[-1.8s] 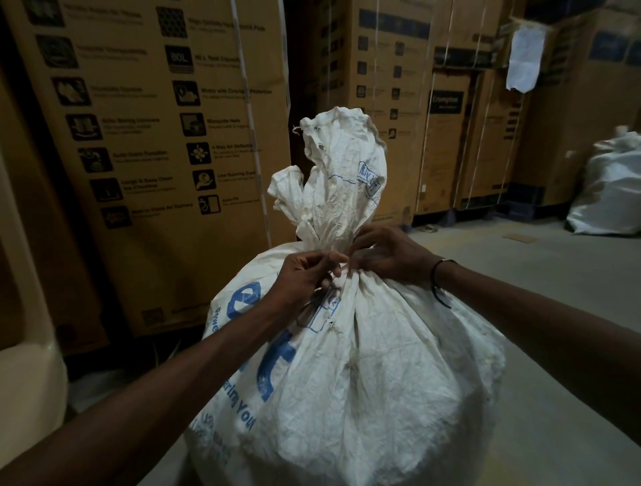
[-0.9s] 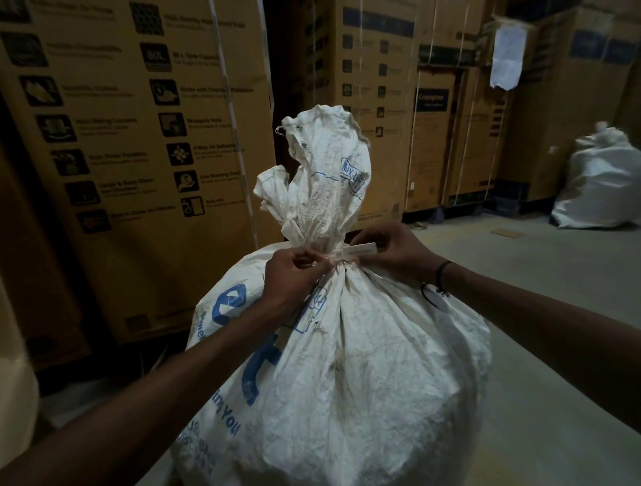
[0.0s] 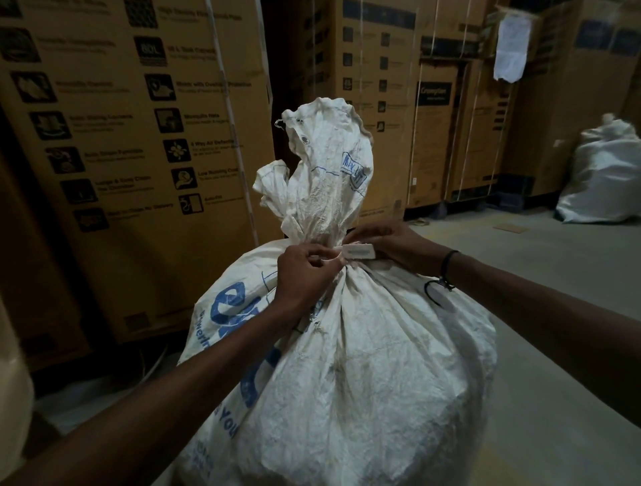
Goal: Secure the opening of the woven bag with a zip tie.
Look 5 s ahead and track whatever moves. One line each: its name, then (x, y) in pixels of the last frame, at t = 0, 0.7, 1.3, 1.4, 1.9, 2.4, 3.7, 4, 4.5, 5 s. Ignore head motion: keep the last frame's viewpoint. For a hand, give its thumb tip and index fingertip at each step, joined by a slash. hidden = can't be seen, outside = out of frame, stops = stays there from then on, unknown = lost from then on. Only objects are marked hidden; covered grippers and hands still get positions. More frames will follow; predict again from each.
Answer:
white zip tie with tag: (351, 253) (348, 254) (346, 254) (346, 254) (351, 255) (344, 247) (325, 251) (328, 249) (328, 264) (328, 267)
left hand: (343, 257)/(338, 255) (338, 260)/(335, 257) (339, 256)/(338, 246) (345, 257)/(338, 247) (338, 263)/(346, 245) (338, 266)/(345, 252) (303, 248)/(310, 246) (323, 235)/(303, 256) (307, 257)/(316, 256) (308, 257)/(314, 258)
right hand: (363, 245)/(347, 244) (356, 249)/(346, 241) (349, 255)/(339, 248) (348, 252)/(339, 246) (354, 246)/(348, 237) (364, 235)/(357, 229) (338, 229)/(337, 230) (333, 231)/(330, 230) (340, 251)/(338, 256) (334, 256)/(335, 253)

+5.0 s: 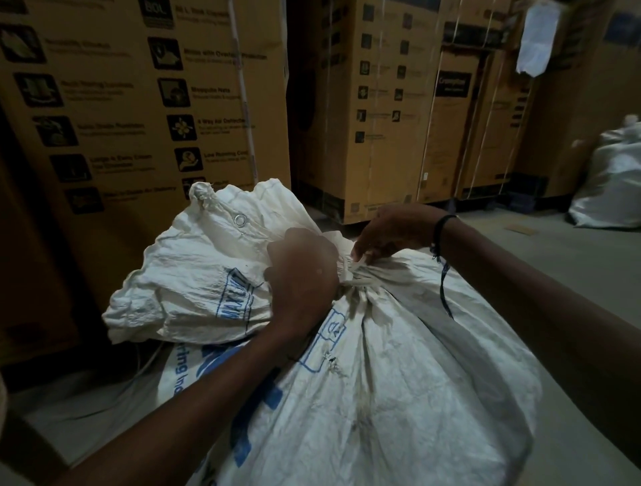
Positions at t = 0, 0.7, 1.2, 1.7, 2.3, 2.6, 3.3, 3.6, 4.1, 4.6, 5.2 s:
left hand: (328, 255)/(335, 256) (328, 256)/(333, 256) (319, 259)/(331, 261) (323, 259)/(332, 247) (332, 248)/(330, 253) (344, 246)/(341, 249) (331, 245)/(334, 252) (320, 245)/(319, 250) (326, 238)/(331, 248) (333, 259)/(335, 254) (337, 254)/(341, 251)
right hand: (356, 255)/(358, 251) (354, 257)/(348, 242) (347, 260)/(349, 246) (342, 261)/(349, 249) (341, 264)/(356, 254) (346, 247)/(352, 251) (345, 248)/(360, 252) (351, 257)/(360, 256) (357, 261)/(364, 254) (356, 257)/(360, 253) (359, 256)/(361, 248)

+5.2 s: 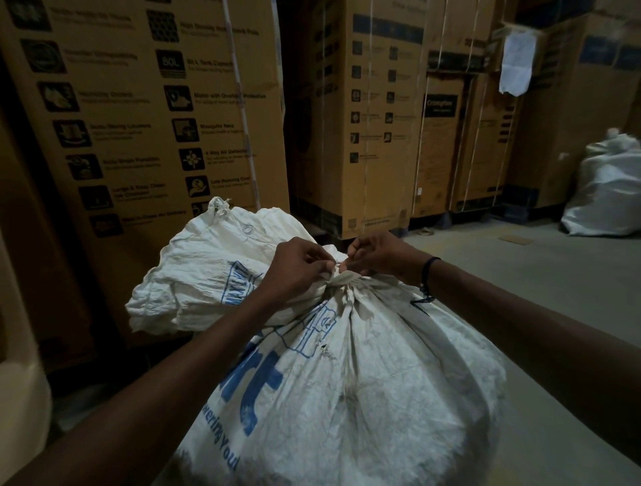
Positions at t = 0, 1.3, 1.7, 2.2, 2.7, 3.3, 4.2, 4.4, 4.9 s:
white zip tie with tag: (337, 273) (343, 294) (338, 296) (337, 299) (337, 296) (334, 300) (342, 300) (341, 292) (338, 280)
left hand: (329, 266)/(332, 264) (330, 283)/(340, 281) (332, 284)/(340, 279) (325, 287)/(337, 280) (325, 284)/(341, 283) (324, 282)/(336, 281) (337, 289)/(337, 278) (334, 282)/(337, 275) (289, 254)/(297, 248)
right hand: (348, 268)/(350, 261) (339, 291)/(349, 280) (339, 288)/(345, 278) (340, 287)/(341, 280) (346, 286)/(342, 284) (340, 289)/(338, 286) (359, 297)/(348, 300) (356, 292)/(347, 296) (348, 252)/(347, 254)

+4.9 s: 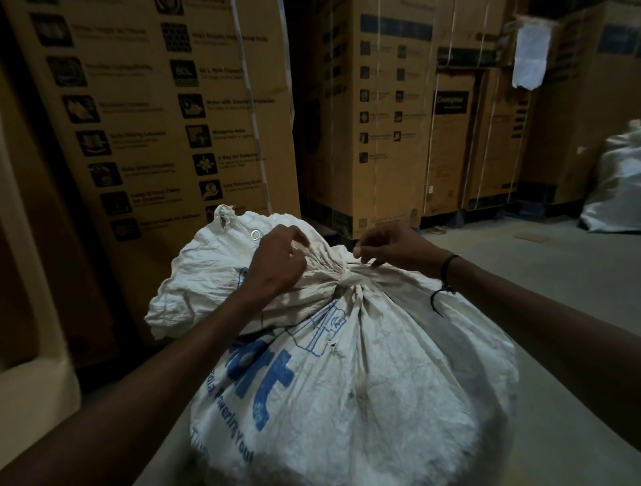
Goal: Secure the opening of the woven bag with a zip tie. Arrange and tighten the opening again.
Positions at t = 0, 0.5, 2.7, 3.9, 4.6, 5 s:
white woven bag with blue ekart print: (351, 356) (345, 347) (323, 250) (333, 259) (317, 144) (321, 147)
left hand: (300, 255)/(308, 249) (244, 230)/(241, 220) (305, 249)/(314, 263) (360, 274)/(324, 257) (381, 147)/(349, 170) (312, 142)/(312, 133)
right hand: (358, 252)/(358, 255) (295, 276)/(291, 271) (356, 221)/(358, 231) (376, 262)/(377, 260) (391, 117)/(388, 111) (378, 129)/(369, 137)

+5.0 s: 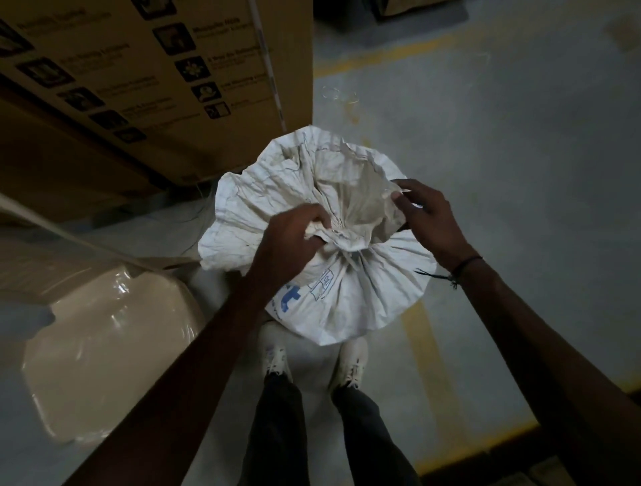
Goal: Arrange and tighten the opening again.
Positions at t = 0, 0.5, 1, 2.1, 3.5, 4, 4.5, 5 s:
white woven bag with blue ekart print: (330, 243) (326, 242) (324, 244) (325, 241) (334, 248) (337, 247) (341, 250) (354, 267)
left hand: (324, 238)/(326, 226) (330, 195)/(331, 182) (323, 195)/(304, 129) (283, 194)/(267, 176) (341, 183)/(327, 162) (346, 184)/(357, 178) (339, 176)/(341, 181) (369, 139)/(357, 162)
right hand: (395, 196)/(386, 192) (358, 237)/(368, 201) (350, 172)/(351, 188) (338, 175)/(350, 160) (352, 125)/(324, 150) (343, 160)/(334, 173) (342, 178)/(325, 191) (372, 140)/(348, 167)

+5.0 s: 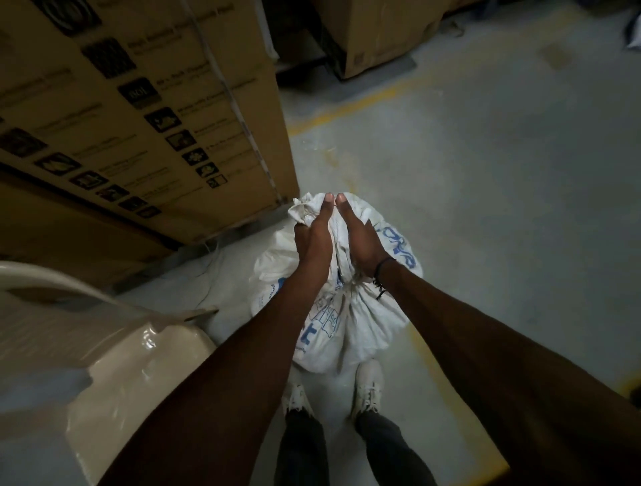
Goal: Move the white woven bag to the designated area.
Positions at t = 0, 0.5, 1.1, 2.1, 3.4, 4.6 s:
white woven bag with blue ekart print: (339, 291) (361, 362) (441, 433) hidden hidden outside
left hand: (331, 195)/(328, 210) (357, 66)/(343, 107) unknown
right hand: (332, 196)/(322, 215) (350, 75)/(323, 117) unknown

